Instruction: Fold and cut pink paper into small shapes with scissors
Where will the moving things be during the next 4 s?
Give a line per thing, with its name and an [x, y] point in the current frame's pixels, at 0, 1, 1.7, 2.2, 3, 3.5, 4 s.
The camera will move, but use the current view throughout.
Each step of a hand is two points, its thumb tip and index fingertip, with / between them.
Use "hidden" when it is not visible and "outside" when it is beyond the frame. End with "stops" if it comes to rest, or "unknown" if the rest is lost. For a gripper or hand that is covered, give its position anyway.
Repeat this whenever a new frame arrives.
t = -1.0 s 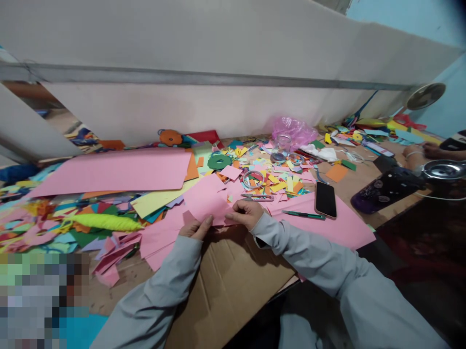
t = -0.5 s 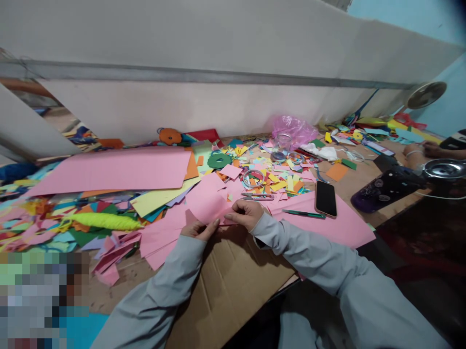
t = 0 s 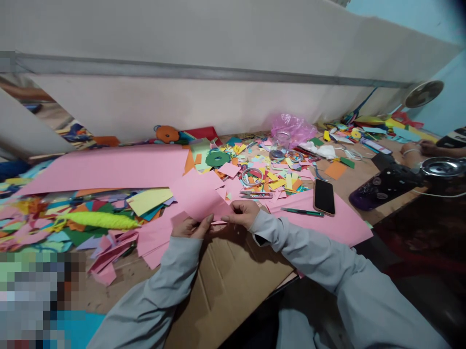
folded pink paper sheet: [204, 199] [214, 202] [222, 209] [228, 209] [232, 218] [238, 218] [230, 209]
left hand: [214, 216]/[212, 222] [216, 218]/[212, 220] [215, 215]/[215, 220] [216, 218]/[218, 223] [216, 214]/[218, 227] [223, 219]/[224, 227] unknown
right hand: [219, 221]/[229, 220] [221, 221]/[231, 215] [223, 220]/[220, 209] [227, 212]/[226, 207] [233, 209]/[232, 213] [232, 210]/[231, 212] [227, 210]/[230, 203]

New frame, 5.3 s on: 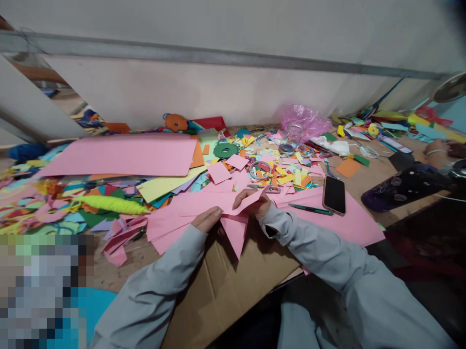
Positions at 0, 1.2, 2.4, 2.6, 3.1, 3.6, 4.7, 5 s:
folded pink paper sheet: [237, 217] [233, 196] [238, 197] [238, 198] [236, 196] [235, 200] [228, 197] [221, 189]
right hand: [240, 205]/[236, 206] [230, 214]/[227, 206] [232, 204]/[232, 193] [231, 207]/[228, 199] [231, 208]/[227, 199] [234, 202]/[232, 197] [247, 165]/[251, 168] [221, 199]/[231, 199]

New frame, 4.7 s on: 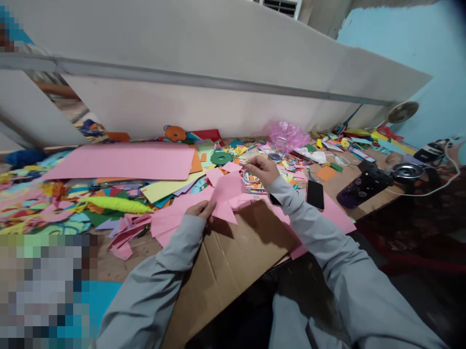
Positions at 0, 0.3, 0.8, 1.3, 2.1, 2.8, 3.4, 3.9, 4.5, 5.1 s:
folded pink paper sheet: [226, 196] [220, 189] [228, 190] [234, 190] [235, 189] [228, 191] [240, 211] [223, 193] [210, 192] [209, 192]
small metal scissors: hidden hidden hidden hidden hidden hidden hidden hidden [252, 189] [250, 179]
left hand: [218, 202]/[212, 215] [213, 198]/[211, 208] [223, 204]/[219, 214] [220, 203]/[220, 212] [221, 202]/[218, 208] [220, 203]/[215, 210] [222, 206]/[219, 212] [219, 203]/[211, 201] [211, 200]/[206, 200] [211, 200]/[205, 201]
right hand: [243, 168]/[245, 171] [221, 196]/[228, 198] [223, 200]/[227, 202] [230, 195]/[231, 197] [233, 194]/[234, 195] [229, 196]/[231, 197] [237, 201]/[229, 208] [227, 202]/[228, 199] [254, 192]/[250, 187] [253, 184]/[248, 181]

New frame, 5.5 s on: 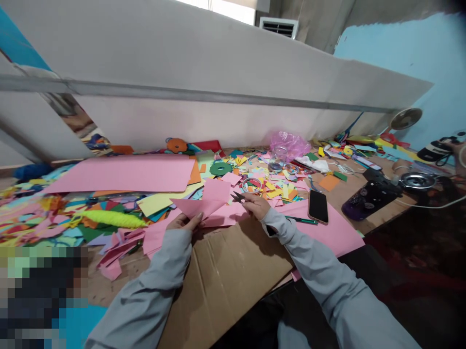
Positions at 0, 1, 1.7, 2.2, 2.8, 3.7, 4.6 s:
folded pink paper sheet: [202, 203] [208, 206] [208, 206] [210, 208] [210, 209] stops
small metal scissors: [241, 198] [238, 206] [238, 206] [236, 209] [236, 208] [232, 210] [231, 210]
left hand: [204, 213]/[200, 210] [209, 215]/[203, 214] [209, 215]/[203, 215] [211, 217]/[206, 215] [211, 217]/[206, 215] [214, 219]/[209, 215] [216, 219]/[211, 215]
right hand: [244, 205]/[235, 200] [235, 204]/[235, 215] [234, 205]/[235, 215] [233, 207]/[234, 216] [233, 207]/[233, 216] [231, 210]/[236, 216] [231, 210]/[232, 216]

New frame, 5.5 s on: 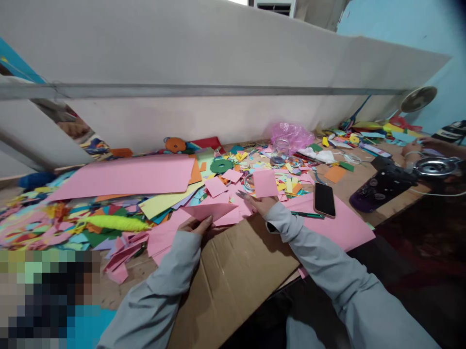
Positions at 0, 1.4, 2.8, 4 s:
folded pink paper sheet: [210, 211] [224, 212] [228, 209] [231, 206]
rectangular pink paper offcut: [265, 183] [260, 196] stops
left hand: [215, 215]/[211, 217] [226, 220]/[219, 232] [228, 221]/[225, 232] [227, 221]/[226, 227]
right hand: [245, 195]/[242, 192] [229, 219]/[234, 219] [231, 218]/[238, 214] [230, 214]/[238, 213]

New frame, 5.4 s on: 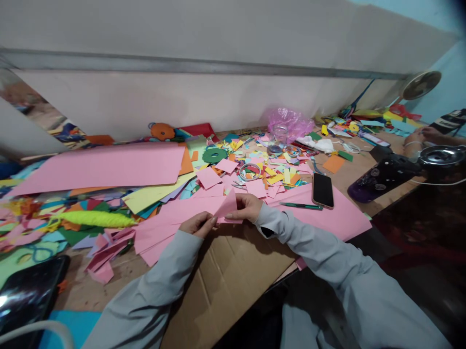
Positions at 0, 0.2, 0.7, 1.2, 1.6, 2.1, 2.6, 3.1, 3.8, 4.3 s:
right hand: [228, 220]/[224, 207] [228, 214]/[226, 209] [227, 214]/[225, 210] [226, 217]/[222, 206] [226, 211]/[227, 206] [226, 213]/[225, 206] [226, 209]/[232, 202] [227, 209]/[235, 203] [228, 203]/[234, 201] [230, 199]/[235, 196]

